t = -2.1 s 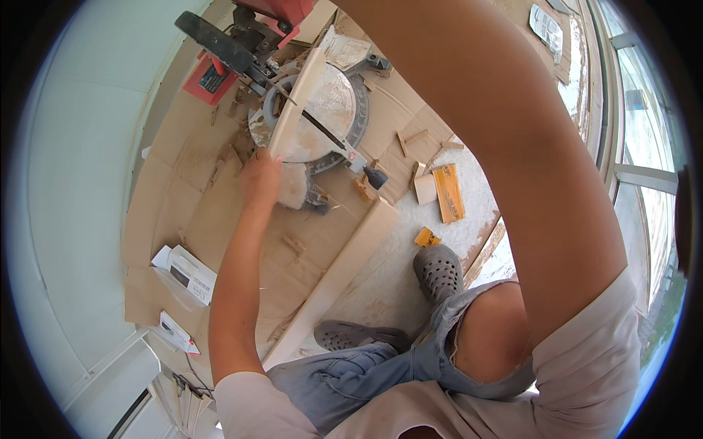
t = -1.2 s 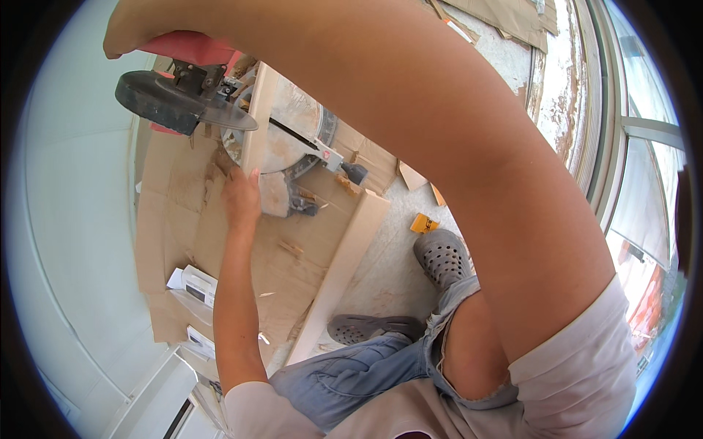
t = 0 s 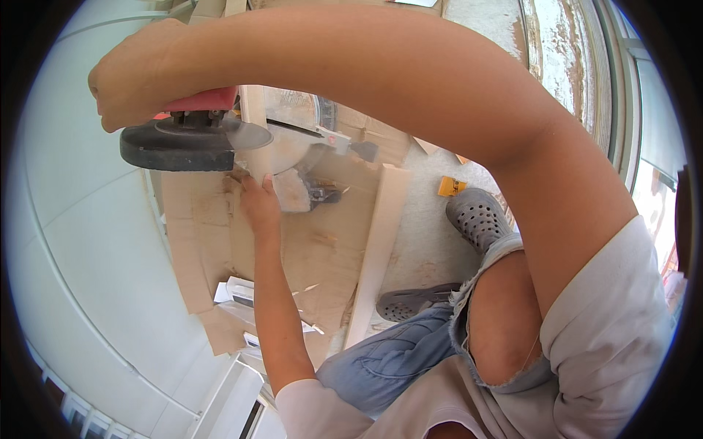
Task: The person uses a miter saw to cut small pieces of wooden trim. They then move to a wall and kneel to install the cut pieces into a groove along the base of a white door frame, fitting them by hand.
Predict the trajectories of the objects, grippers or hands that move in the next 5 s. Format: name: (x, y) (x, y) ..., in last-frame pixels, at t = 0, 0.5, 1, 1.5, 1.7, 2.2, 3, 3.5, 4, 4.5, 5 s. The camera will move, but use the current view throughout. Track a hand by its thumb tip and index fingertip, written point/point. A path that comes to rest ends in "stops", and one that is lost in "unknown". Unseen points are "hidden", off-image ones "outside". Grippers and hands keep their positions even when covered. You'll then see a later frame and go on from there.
red miter saw: (236, 126) (125, 280) (169, 284) (164, 294) (159, 300) (190, 160) (229, 146) stops
long wooden trim board: (377, 258) (377, 258) (377, 258) (377, 258) (377, 258) (377, 258) (377, 258) (377, 258) (377, 258) (377, 258) (366, 242)
short wooden trim piece: (256, 143) (253, 151) (250, 159) (253, 152) (252, 168) (250, 152) (251, 158) (254, 165) (297, 264) (305, 262) (305, 262)
short wooden trim offcut: hidden hidden hidden hidden hidden (253, 83) (327, 56) (432, 149) (446, 129) (461, 90) (458, 94)
left hand: (268, 176)/(254, 182) (271, 170)/(259, 176) (273, 167)/(262, 171) (274, 163)/(265, 164) (273, 169)/(263, 171) (275, 167)/(263, 172) (269, 174)/(258, 179) (266, 178)/(255, 182) (297, 269)/(293, 261) (373, 261)/(356, 249) (363, 270)/(350, 265)
right hand: (129, 113)/(129, 105) (218, 114)/(198, 77) (275, 98)/(253, 66) (250, 84)/(228, 55) (129, 94)/(127, 77) (93, 59)/(108, 50) (349, 44)/(339, 34) (433, 135)/(428, 118) (446, 118)/(439, 102) (468, 81)/(469, 69) (406, 99)/(404, 89)

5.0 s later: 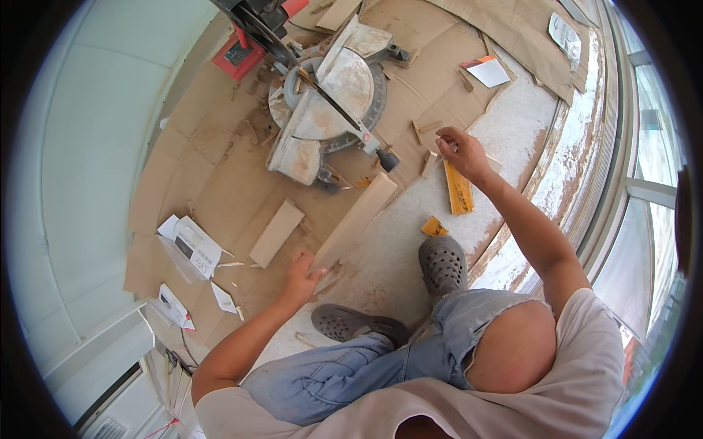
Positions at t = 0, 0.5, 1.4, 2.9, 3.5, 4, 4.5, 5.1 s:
red miter saw: (302, 77) (299, 74) (286, 78) (291, 86) (283, 87) (289, 80) (294, 76) (305, 78)
long wooden trim board: (330, 250) (271, 172) (280, 154) (254, 229) (253, 229) (260, 229) (260, 225) (256, 233)
left hand: (324, 269)/(314, 259) (272, 185)/(263, 173) (288, 158)/(274, 156) (288, 152)/(274, 151) (290, 155)/(278, 151) stops
right hand: (439, 142)/(440, 135) (376, 168)/(379, 168) (418, 128)/(414, 127) (416, 102)/(411, 94) outside (152, 28)/(170, 9) outside outside

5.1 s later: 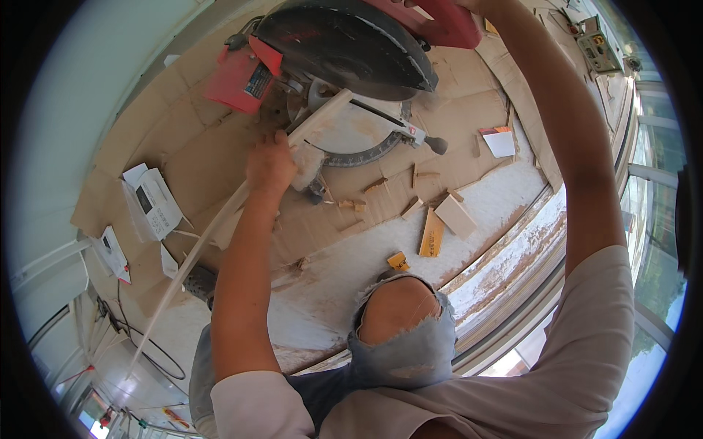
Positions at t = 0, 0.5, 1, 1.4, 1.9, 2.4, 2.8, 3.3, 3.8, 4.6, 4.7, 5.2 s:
red miter saw: (335, 79) (337, 87) (322, 81) (313, 80) (318, 88) stops
long wooden trim board: (225, 214) (224, 213) (218, 219) (207, 229) (227, 272) (224, 276) (226, 274) (253, 269) outside (599, 398) hidden hidden
short wooden trim piece: (225, 230) (225, 230) (225, 230) (225, 230) (225, 230) (225, 230) (257, 230) (231, 262) hidden hidden hidden hidden
short wooden trim offcut: (455, 216) (455, 216) (455, 216) (455, 216) (455, 216) (455, 216) (447, 210) (473, 247) (485, 401) (586, 415) (605, 398) (666, 308)
left hand: (293, 148)/(280, 142) (292, 152)/(279, 145) (290, 152)/(278, 145) (277, 160)/(262, 149) (250, 272)/(236, 245) (260, 254)/(249, 238) (258, 256)/(247, 244) (241, 294)/(236, 273) outside unknown
right hand: outside (438, 52)/(435, 29) outside outside outside outside (448, 226)/(462, 209) (465, 259)/(475, 254) (473, 422)/(484, 403) (580, 430)/(575, 420) (601, 411)/(595, 403) unknown

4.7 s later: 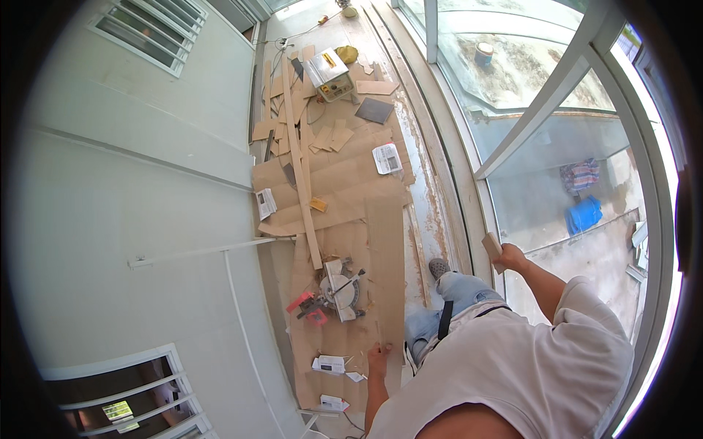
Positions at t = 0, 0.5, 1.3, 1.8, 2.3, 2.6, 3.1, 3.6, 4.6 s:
long wooden trim board: (387, 291) (330, 121) (306, 30) outside outside outside outside outside (196, 10)
short wooden trim offcut: (494, 251) (465, 180) (443, 86) (403, 22) outside outside outside outside outside
left hand: (390, 344)/(389, 343) (361, 206)/(359, 207) (318, 60)/(321, 76) outside/(313, 3) outside/(315, 5) outside outside outside outside
right hand: (492, 262)/(500, 255) (465, 188)/(471, 183) (439, 86)/(450, 90) (401, 22)/(409, 26) outside outside outside outside outside

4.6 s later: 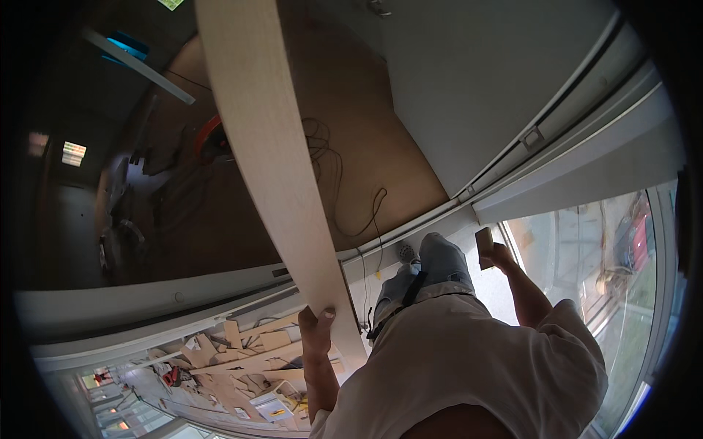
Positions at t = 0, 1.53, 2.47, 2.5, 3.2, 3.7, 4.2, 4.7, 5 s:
long wooden trim board: (280, 181) (118, 206) (96, 259) (96, 264) (94, 286) (95, 296) (98, 301) (101, 312) (103, 313)
short wooden trim piece: (306, 318) (147, 221) (110, 249) (110, 253) (103, 273) hidden hidden hidden hidden
short wooden trim offcut: (484, 247) (278, 130) hidden hidden hidden (116, 220) (122, 235) (110, 255) (104, 264)
left hand: (329, 303)/(331, 301) (142, 203)/(155, 208) (108, 242)/(114, 248) (108, 247)/(114, 252) (102, 269)/(107, 270) (102, 276)/(105, 277) (101, 289)/(104, 288) (104, 301)/(107, 300) (102, 304)/(106, 303)
right hand: (480, 253)/(483, 250) (270, 130)/(276, 127) (164, 168)/(167, 166) (159, 168)/(162, 167) (148, 197)/(152, 193) (114, 222)/(116, 220) (119, 238)/(122, 236) (114, 251)/(114, 250) (103, 265)/(104, 264)

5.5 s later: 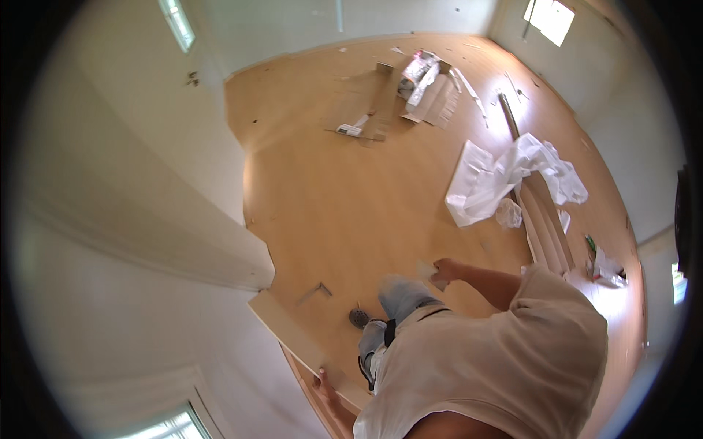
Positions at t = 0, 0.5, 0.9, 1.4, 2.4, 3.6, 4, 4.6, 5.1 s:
long wooden trim board: (302, 351) (316, 340) (321, 309) (317, 284) stops
short wooden trim offcut: (432, 274) (328, 235) (279, 215) (288, 227) stops
tiny wooden trim block: hidden hidden (269, 218) (269, 218) (268, 233) (243, 241) stops
left hand: (323, 371)/(319, 365) (311, 317)/(306, 318) (309, 288)/(304, 297) (310, 275)/(306, 280) (297, 286)/(292, 283) (293, 268)/(286, 271) (292, 268)/(286, 269) (292, 269)/(286, 270) (287, 262)/(284, 264)
right hand: (433, 282)/(437, 275) (329, 203)/(331, 199) (293, 216)/(292, 214) (292, 229)/(288, 232) (271, 233)/(265, 233) (250, 239)/(244, 242) (249, 238)/(246, 240) stops

